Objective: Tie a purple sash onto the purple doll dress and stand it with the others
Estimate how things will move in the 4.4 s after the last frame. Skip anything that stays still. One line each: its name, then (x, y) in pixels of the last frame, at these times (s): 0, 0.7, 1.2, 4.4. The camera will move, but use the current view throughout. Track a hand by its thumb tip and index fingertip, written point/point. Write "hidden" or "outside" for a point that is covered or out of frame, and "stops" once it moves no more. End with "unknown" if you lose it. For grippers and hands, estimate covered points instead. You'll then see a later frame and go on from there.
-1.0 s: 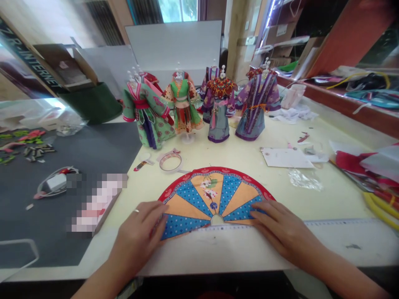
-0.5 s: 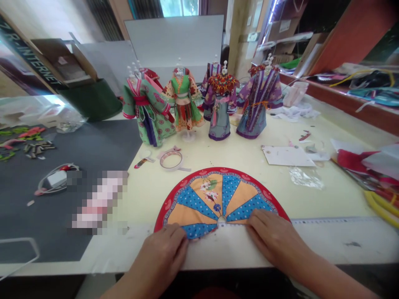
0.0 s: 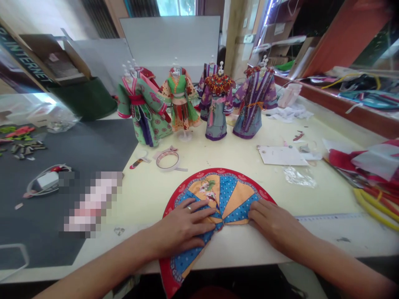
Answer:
blue and orange fan-shaped doll skirt with red trim: (215, 203) (211, 208) (210, 206) (349, 142)
red doll robe with pink lining: (368, 164) (368, 164) (368, 164) (221, 159)
left hand: (206, 243)/(220, 228) (215, 243)/(219, 212) (214, 219)/(218, 215) (165, 150)/(168, 165)
right hand: (253, 219)/(249, 221) (228, 225)/(220, 213) (225, 221)/(219, 208) unknown

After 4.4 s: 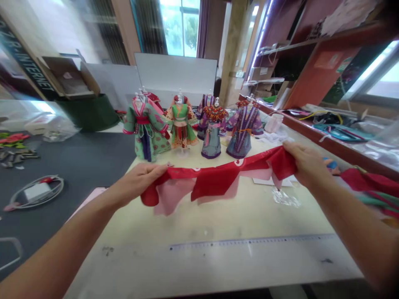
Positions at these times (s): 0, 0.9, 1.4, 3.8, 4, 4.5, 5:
red doll robe with pink lining: (217, 179) (207, 229) (209, 199) (207, 220) (211, 212) (203, 197) (198, 204)
left hand: (168, 168)/(168, 181) (190, 219)/(183, 215) (178, 189)/(179, 190) (182, 256)/(191, 260) (171, 207)/(173, 215) (163, 180)/(164, 186) (187, 196)/(184, 180)

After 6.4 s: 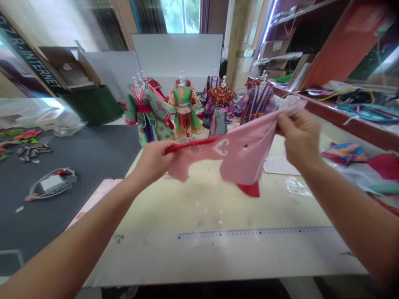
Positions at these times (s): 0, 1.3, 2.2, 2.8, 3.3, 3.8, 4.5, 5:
blue and orange fan-shaped doll skirt with red trim: (344, 154) (344, 154) (344, 154) (344, 154) (344, 154) (344, 154) (344, 154) (354, 149)
red doll robe with pink lining: (228, 155) (212, 230) (213, 229) (213, 219) stops
left hand: (175, 156)/(183, 155) (192, 236)/(199, 201) (221, 231)/(223, 193) (219, 221)/(222, 190) (219, 214)/(223, 186) (217, 213)/(222, 187) stops

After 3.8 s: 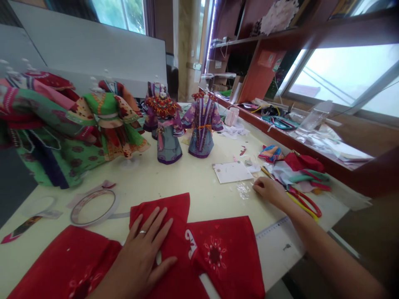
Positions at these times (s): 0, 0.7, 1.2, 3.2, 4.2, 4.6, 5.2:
clear plastic sleeve with white sheet: hidden hidden hidden (273, 128) (216, 172) (177, 191) (168, 198)
small grey ribbon scraps: hidden hidden hidden hidden (268, 191) (221, 194) (211, 195)
left hand: (172, 257)/(175, 219) (172, 256)/(176, 220) (171, 255)/(176, 219) (170, 254)/(175, 220) (198, 184)/(200, 176) (149, 203)/(151, 196) (138, 215)/(137, 210)
right hand: (256, 186)/(257, 189) (270, 163)/(267, 163) (289, 155)/(288, 153) (287, 132)/(286, 128) (275, 175)/(265, 165) unknown

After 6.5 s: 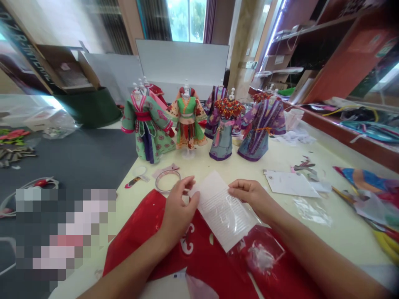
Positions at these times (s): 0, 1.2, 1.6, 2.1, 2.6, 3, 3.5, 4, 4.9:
clear plastic sleeve with white sheet: (229, 216) (226, 245) (226, 244) (225, 245) (222, 247) stops
left hand: (199, 193)/(198, 180) (211, 201)/(215, 205) (210, 203)/(213, 206) (210, 203)/(211, 207) (207, 205)/(208, 210) stops
right hand: (228, 190)/(228, 193) (216, 206)/(210, 207) (215, 207)/(210, 208) (214, 208)/(208, 207) (212, 209)/(206, 209) (212, 209)/(206, 210) (212, 209)/(206, 211) stops

